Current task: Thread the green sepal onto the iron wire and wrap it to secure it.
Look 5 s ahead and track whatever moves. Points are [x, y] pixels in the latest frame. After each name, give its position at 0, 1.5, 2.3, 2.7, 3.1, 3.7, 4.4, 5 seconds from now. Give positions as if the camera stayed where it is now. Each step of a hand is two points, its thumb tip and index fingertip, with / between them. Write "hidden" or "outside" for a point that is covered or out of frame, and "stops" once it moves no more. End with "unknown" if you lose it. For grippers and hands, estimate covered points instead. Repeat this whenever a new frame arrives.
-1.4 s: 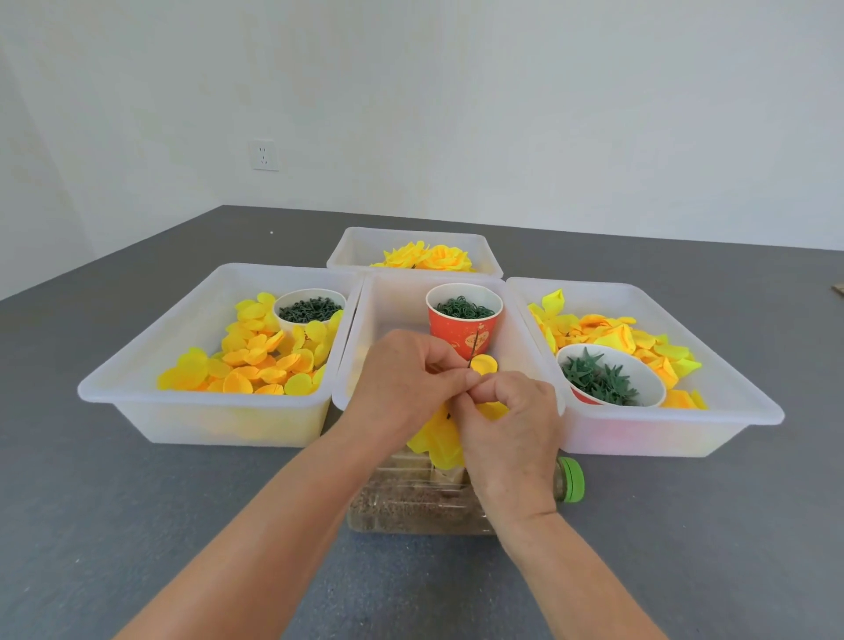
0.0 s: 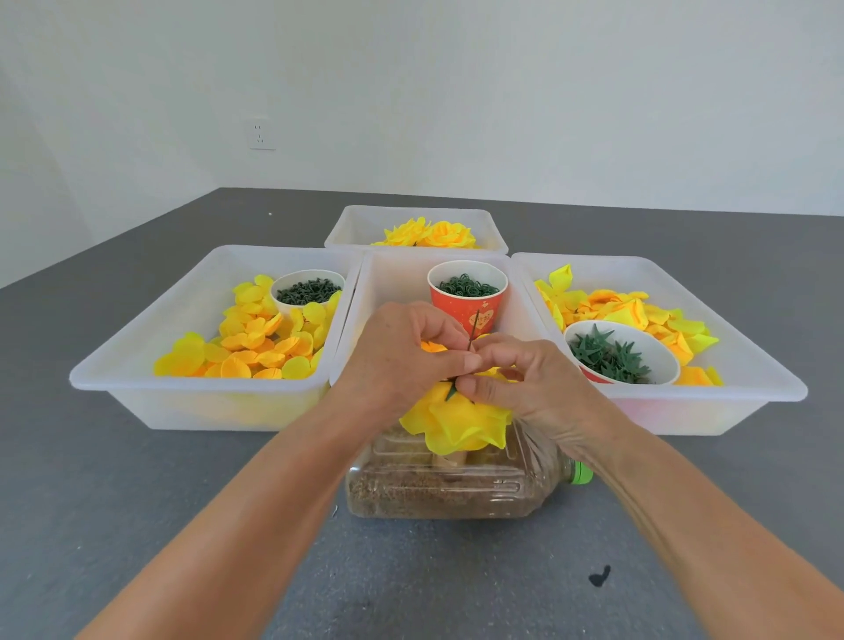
yellow artificial rose with green sepal: [456, 412] [447, 408] [449, 394] [445, 389] [448, 379] [454, 364] [528, 235] [514, 269]
left hand: [480, 363]/[471, 356] [480, 357]/[472, 359] [446, 329]/[453, 334] [417, 421]/[423, 411] [463, 415]/[459, 401] [463, 433]/[453, 400] [460, 439]/[445, 417] [472, 259]/[472, 262]
right hand: [452, 389]/[449, 378] [449, 363]/[462, 382] [451, 367]/[453, 378] [455, 343]/[457, 356] [460, 336]/[459, 348] [470, 321]/[467, 337] [535, 229]/[540, 227] [502, 286]/[489, 276]

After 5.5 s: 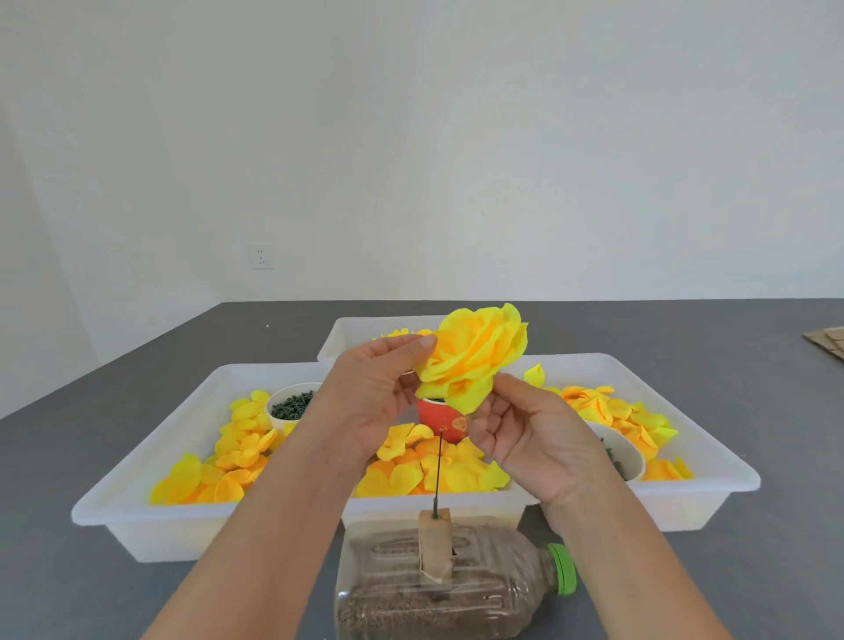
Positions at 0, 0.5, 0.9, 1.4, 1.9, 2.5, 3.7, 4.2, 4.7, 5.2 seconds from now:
yellow artificial rose with green sepal: [472, 355] [465, 316] [451, 312] [436, 325] [435, 336] [431, 342] [434, 345] [435, 344] [434, 344] [430, 351]
left hand: [435, 345]/[437, 345] [427, 319]/[434, 344] [412, 313]/[427, 324] [410, 331]/[415, 334] [405, 333]/[408, 342] [398, 337]/[405, 338] [404, 350]/[408, 355] [412, 346]/[416, 351] [412, 358]/[417, 352] [399, 341]/[411, 342]
right hand: [485, 377]/[477, 383] [465, 337]/[458, 345] [451, 334]/[442, 341] [435, 349]/[428, 351] [437, 355]/[429, 353] [433, 362]/[428, 358] [434, 363]/[434, 356] [436, 367]/[433, 355] stops

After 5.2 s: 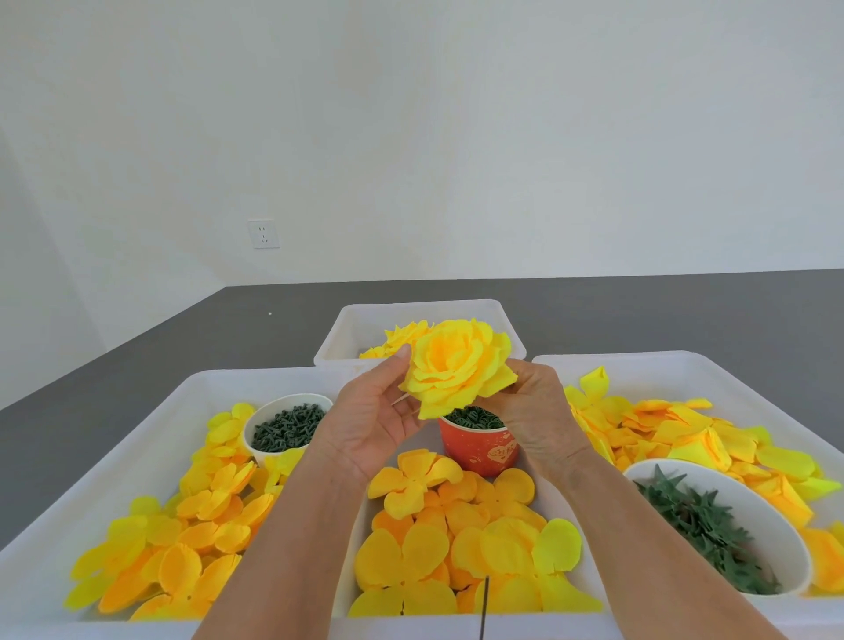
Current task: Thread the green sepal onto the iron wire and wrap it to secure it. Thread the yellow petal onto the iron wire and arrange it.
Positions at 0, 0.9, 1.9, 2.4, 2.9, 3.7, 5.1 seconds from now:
yellow artificial rose with green sepal: [458, 367] [485, 318] [362, 317] [355, 344] stops
lemon-yellow four-lobed petal: hidden [298, 464] [298, 464] [298, 464] [298, 464] hidden [276, 450]
left hand: [412, 351]/[430, 349] [404, 398]/[411, 399] [386, 394]/[391, 393] [390, 397]/[395, 396] [397, 394]/[402, 392] [309, 417]/[317, 422] [282, 456]/[264, 450]
right hand: [457, 388]/[457, 377] [478, 343]/[484, 349] [382, 338]/[376, 338] [393, 343]/[385, 344] [405, 368]/[401, 374] [410, 406]/[402, 410] [353, 430]/[344, 444]

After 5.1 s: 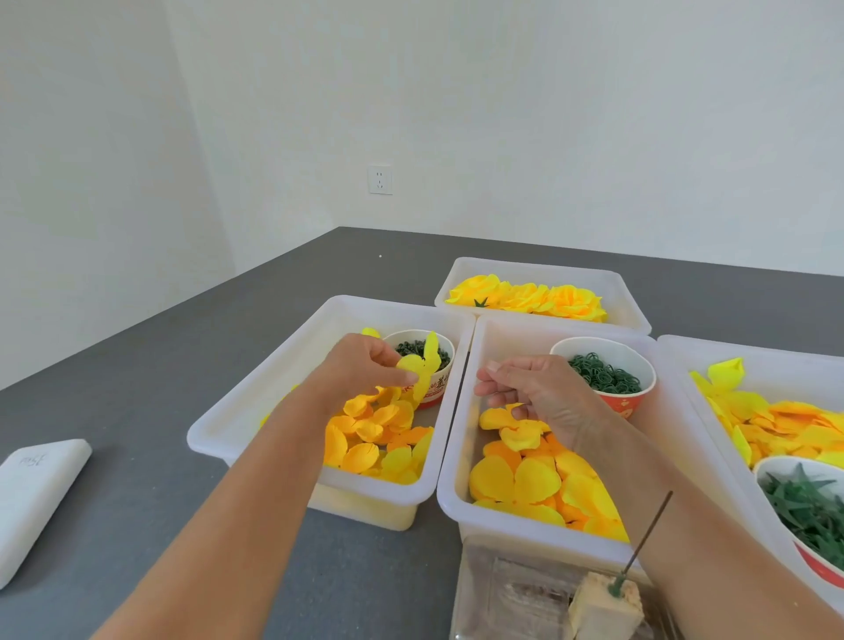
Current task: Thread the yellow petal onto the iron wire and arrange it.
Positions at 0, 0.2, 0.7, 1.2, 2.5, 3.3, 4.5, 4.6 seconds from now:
lemon-yellow four-lobed petal: [421, 368] [414, 375] [425, 389] [425, 389] hidden hidden hidden hidden
orange-yellow four-lobed petal: hidden hidden hidden [385, 369] [440, 359] [438, 359] stops
left hand: [416, 377]/[401, 368] [403, 429]/[379, 410] [360, 386]/[355, 393] [397, 336]/[386, 342] [436, 346]/[438, 353] [462, 376]/[455, 340] [417, 328]/[424, 354] [429, 326]/[433, 348]
right hand: [486, 365]/[477, 376] [482, 367]/[474, 380] [480, 365]/[471, 383] [447, 372]/[440, 373] [456, 355]/[455, 361] [454, 348]/[457, 358] [458, 345]/[458, 343] [463, 349]/[466, 344]

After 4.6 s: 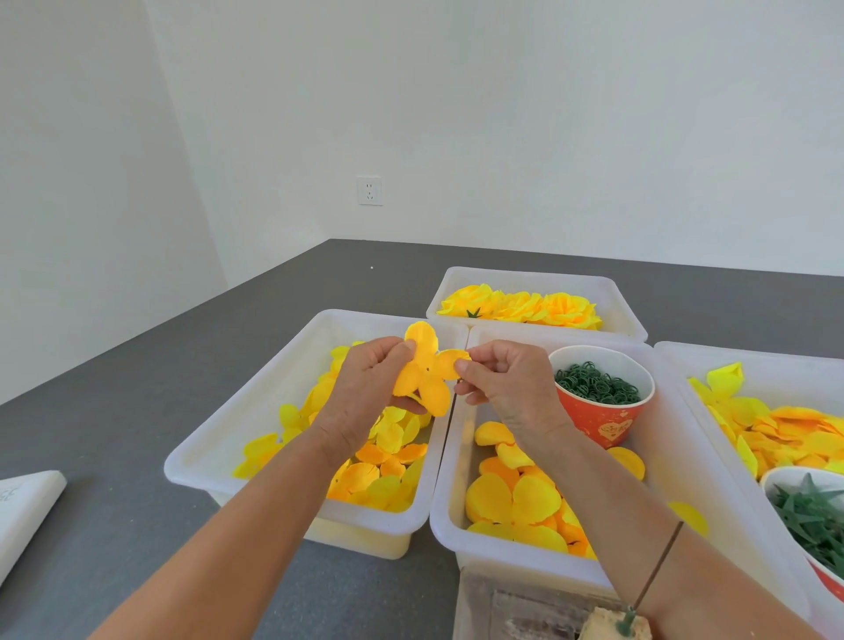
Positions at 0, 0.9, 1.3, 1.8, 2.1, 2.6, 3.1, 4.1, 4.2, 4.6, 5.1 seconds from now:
orange-yellow four-lobed petal: [427, 369] [415, 375] [414, 362] [429, 375] [448, 368] [483, 390] [462, 368] [471, 374] [463, 370] [435, 347] [451, 359]
left hand: [419, 340]/[425, 364] [429, 359]/[441, 358] [436, 358]/[427, 360] [443, 376]/[425, 330] [460, 348]/[455, 348] [498, 363]/[500, 369] [451, 333]/[456, 348] [482, 352]/[480, 361] [477, 351]/[475, 356] [443, 322]/[437, 335] [464, 343]/[455, 349]
right hand: [455, 363]/[459, 358] [445, 360]/[437, 382] [445, 370]/[440, 356] [466, 368]/[455, 365] [474, 351]/[468, 349] [501, 358]/[502, 380] [476, 352]/[476, 362] [490, 353]/[497, 385] [488, 349]/[490, 381] [461, 375]/[452, 389] [475, 355]/[475, 372]

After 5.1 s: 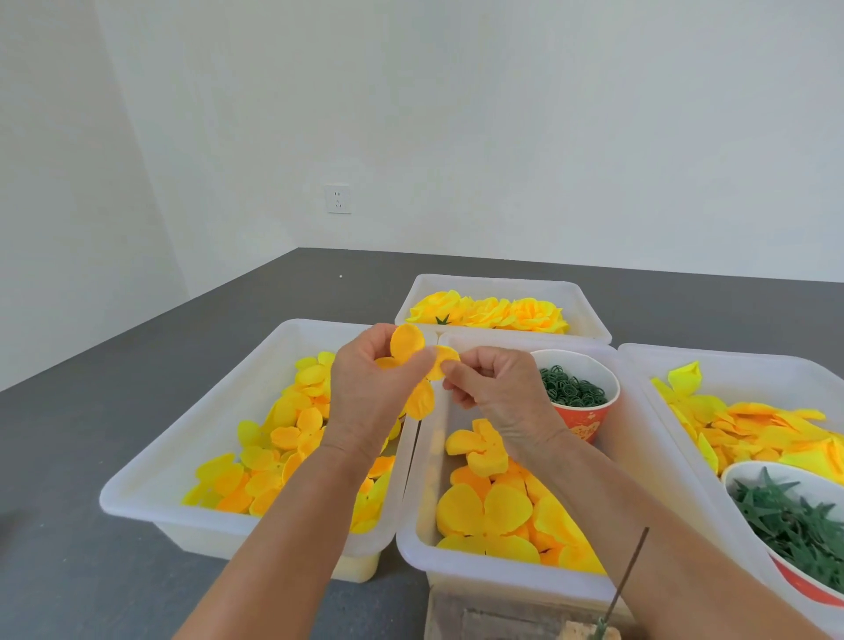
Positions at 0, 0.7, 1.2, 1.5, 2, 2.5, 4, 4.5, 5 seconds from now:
orange-yellow four-lobed petal: [417, 367] [427, 372] [426, 378] [422, 371] [422, 374] [417, 379] [420, 375] [433, 379] [430, 379]
left hand: [430, 349]/[421, 356] [431, 365]/[429, 370] [426, 341]/[435, 359] [432, 345]/[431, 359] [441, 356]/[418, 356] [428, 365]/[424, 364] [429, 366]/[412, 349] [435, 359]/[434, 354] [433, 360]/[433, 356]
right hand: [442, 362]/[442, 379] [448, 353]/[444, 367] [447, 358]/[452, 374] [451, 347]/[441, 374] [449, 358]/[453, 370] [447, 366]/[437, 381] [439, 366]/[437, 348] [462, 356]/[453, 371] [457, 361]/[446, 359]

